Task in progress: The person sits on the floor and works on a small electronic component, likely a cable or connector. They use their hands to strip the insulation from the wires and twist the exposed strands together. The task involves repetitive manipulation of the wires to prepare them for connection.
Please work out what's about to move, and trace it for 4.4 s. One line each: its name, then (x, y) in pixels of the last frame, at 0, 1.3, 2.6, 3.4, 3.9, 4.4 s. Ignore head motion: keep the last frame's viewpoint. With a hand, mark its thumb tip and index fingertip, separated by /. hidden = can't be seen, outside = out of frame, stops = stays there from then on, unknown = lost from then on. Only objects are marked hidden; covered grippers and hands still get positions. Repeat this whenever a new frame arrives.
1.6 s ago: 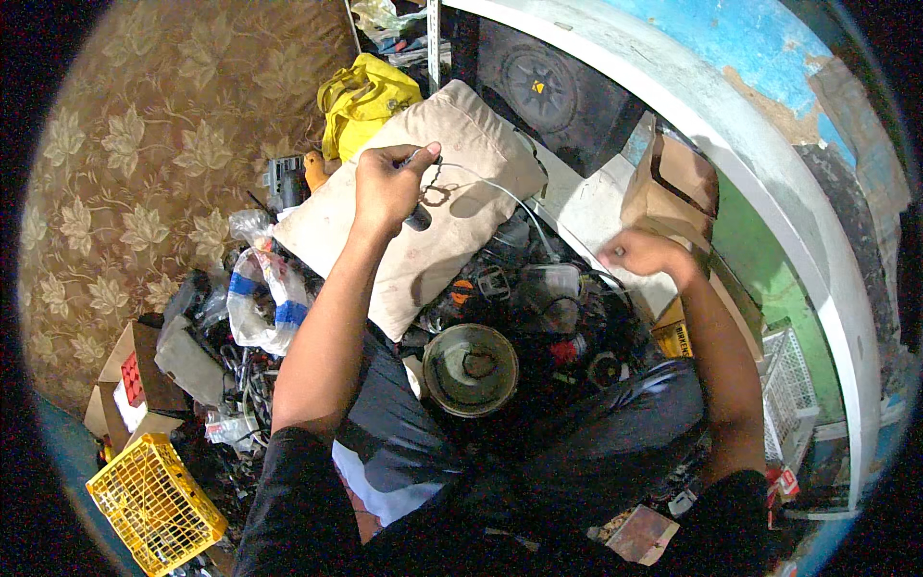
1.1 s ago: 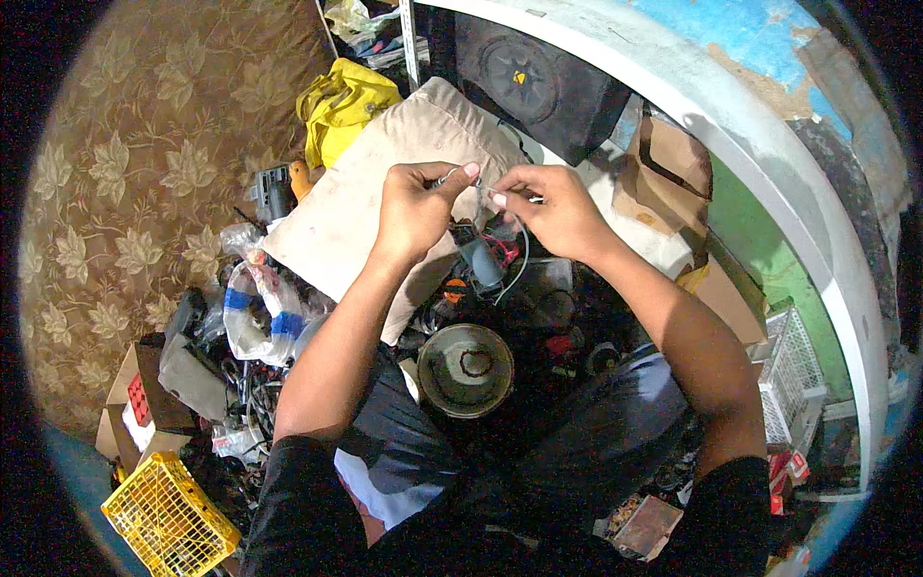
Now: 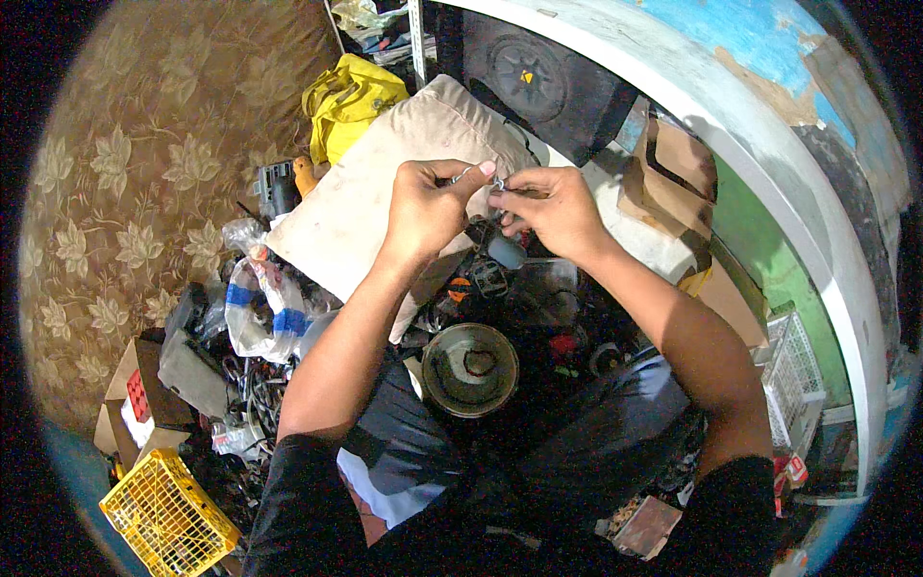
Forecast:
small gray cylindrical component with attached wires: (500, 247) (433, 227) (487, 247) (485, 257) (489, 254) (492, 238)
left hand: (493, 168)/(489, 188) (415, 140)/(416, 157) (485, 168)/(482, 189) (475, 164)/(475, 189) (466, 157)/(464, 175) (462, 162)/(465, 179)
right hand: (491, 202)/(495, 204) (581, 235)/(603, 257) (485, 223)/(484, 223) (489, 204)/(500, 204) (534, 183)/(530, 190) (570, 172)/(566, 185)

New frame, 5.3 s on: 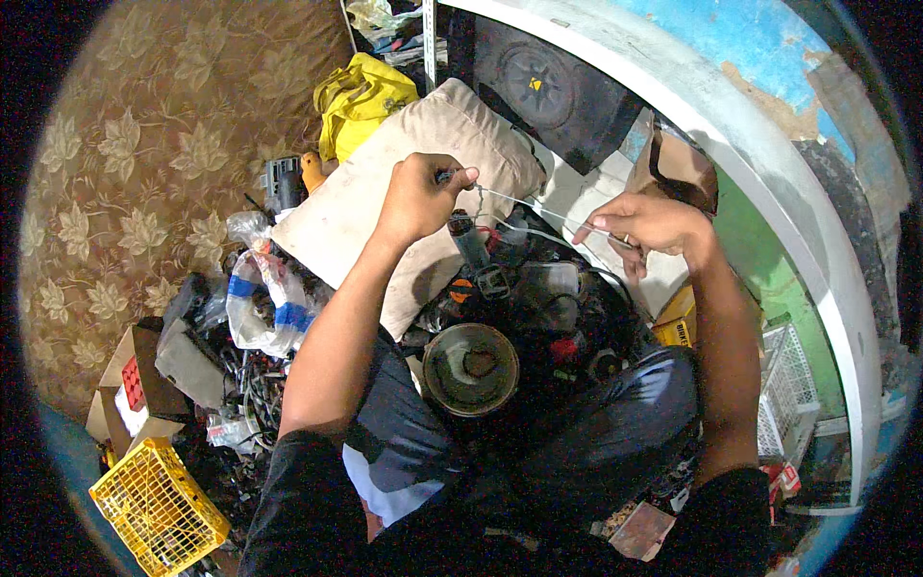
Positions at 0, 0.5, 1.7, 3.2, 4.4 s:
small gray cylindrical component with attached wires: (470, 242) (436, 221) (499, 249) (501, 256) (490, 237)
left hand: (473, 173)/(462, 183) (459, 165)/(448, 178) (506, 175)/(500, 197) (515, 183)/(500, 206) (473, 169)/(478, 192)
right hand: (596, 229)/(586, 236) (583, 254)/(580, 247) (503, 207)/(521, 188) (503, 213)/(509, 208) (603, 155)/(594, 176)

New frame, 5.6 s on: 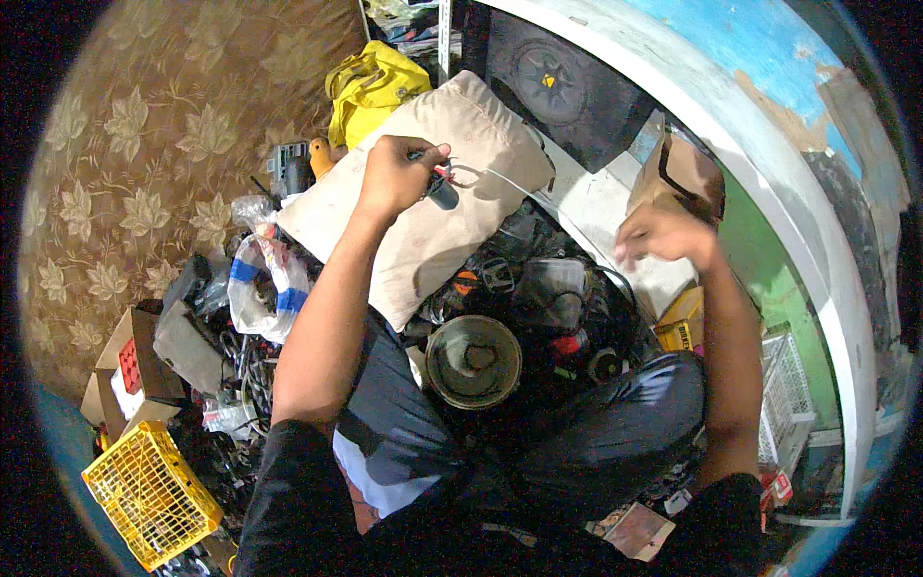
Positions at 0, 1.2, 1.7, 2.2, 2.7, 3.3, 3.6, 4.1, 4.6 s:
small gray cylindrical component with attached wires: (441, 189) (524, 245) (517, 239) (492, 222) (506, 242) (518, 249) (498, 232) (513, 251) (475, 196)
left hand: (447, 151)/(440, 163) (516, 175)/(507, 193) (513, 169)/(505, 182) (494, 158)/(486, 179) (527, 184)/(514, 200) (522, 179)/(510, 195) (494, 165)/(483, 178) (506, 169)/(495, 186) (476, 171)/(470, 176)
right hand: (617, 249)/(622, 250) (517, 206)/(526, 198) (526, 192)/(536, 192) (513, 203)/(518, 188) (515, 203)/(521, 194) (523, 206)/(520, 214) (552, 182)/(541, 197) (520, 200)/(517, 196) (594, 162)/(596, 181)

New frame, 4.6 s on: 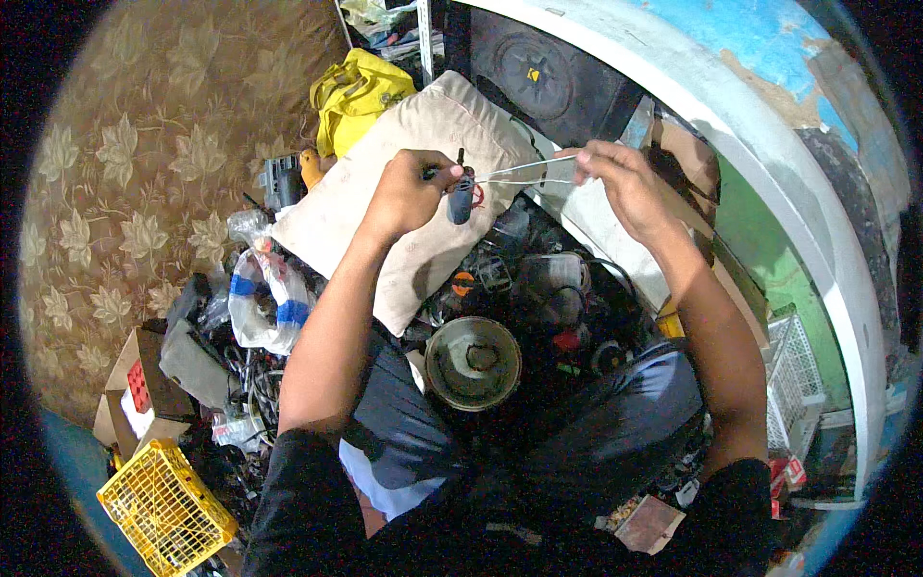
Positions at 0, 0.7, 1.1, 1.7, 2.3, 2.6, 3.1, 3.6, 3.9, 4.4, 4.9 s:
small gray cylindrical component with attached wires: (461, 198) (453, 183) (450, 209) (490, 220) (497, 222) (518, 233) (486, 229) (460, 205) (450, 190) (441, 190) (457, 205)
left hand: (462, 172)/(457, 177) (446, 156)/(438, 155) (450, 160)/(445, 164) (495, 172)/(488, 172) (508, 177)/(501, 185) (507, 174)/(500, 174) (472, 155)/(465, 164) (445, 134)/(441, 149) (436, 134)/(436, 150) (416, 128)/(418, 144) (446, 144)/(449, 158)
right hand: (580, 154)/(584, 174) (614, 172)/(628, 185) (572, 256)/(567, 233) (507, 202)/(506, 205) (507, 189)/(515, 162) (505, 188)/(511, 184) (528, 167)/(530, 194) (597, 145)/(593, 170) (593, 156)/(588, 172) (609, 145)/(605, 160) (525, 226)/(522, 214)

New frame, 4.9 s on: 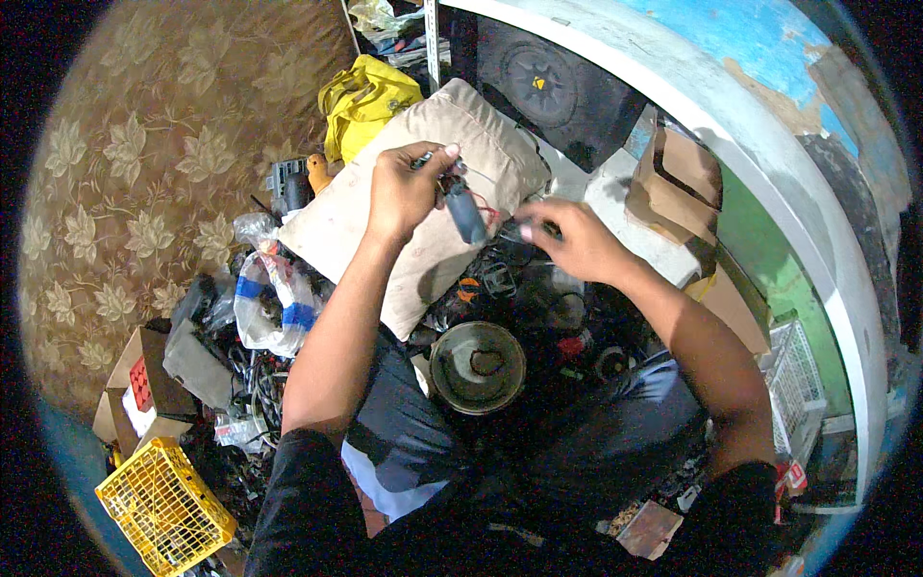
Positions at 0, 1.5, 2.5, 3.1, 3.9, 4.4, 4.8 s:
small gray cylindrical component with attached wires: (463, 211) (513, 230) (521, 238) (496, 243) (442, 174) (450, 194) (450, 228)
left hand: (453, 151)/(456, 165) (517, 175)/(507, 180) (534, 188)/(525, 207) (512, 175)/(507, 196) (442, 140)/(447, 157) (449, 172)/(445, 170) (434, 186)/(433, 183)
right hand: (530, 232)/(527, 220) (514, 195)/(516, 185) (523, 197)/(527, 174) (508, 210)/(518, 211) (575, 95)/(582, 119) (591, 70)/(587, 88) (598, 130)/(604, 132)

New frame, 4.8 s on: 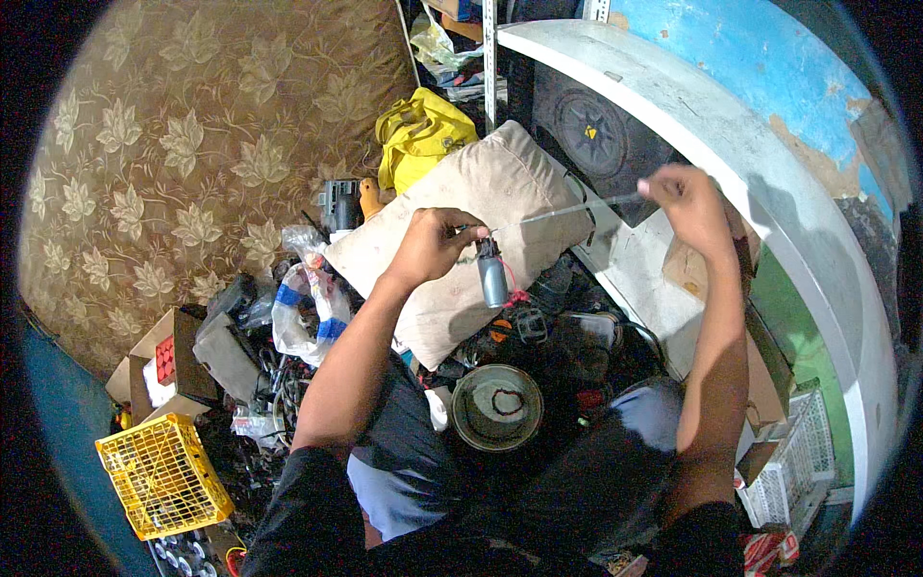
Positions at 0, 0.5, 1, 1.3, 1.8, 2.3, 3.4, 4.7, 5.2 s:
small gray cylindrical component with attached wires: (492, 276) (507, 264) (502, 261) (508, 269) (530, 274) (520, 285) stops
left hand: (483, 233)/(482, 229) (501, 219)/(499, 227) (502, 211)/(497, 222) (507, 205)/(506, 225) (534, 220)/(528, 243) (529, 234)/(520, 250) (520, 229)/(509, 245) (543, 228)/(533, 252) (527, 228)/(517, 249)
right hand: (643, 195)/(649, 196) (545, 237)/(540, 206) (521, 248)/(524, 248) (516, 254)/(513, 248) (533, 238)/(536, 225) (531, 252)/(542, 248) (536, 251)/(559, 252) (539, 245)/(541, 230) (531, 257)/(548, 260)

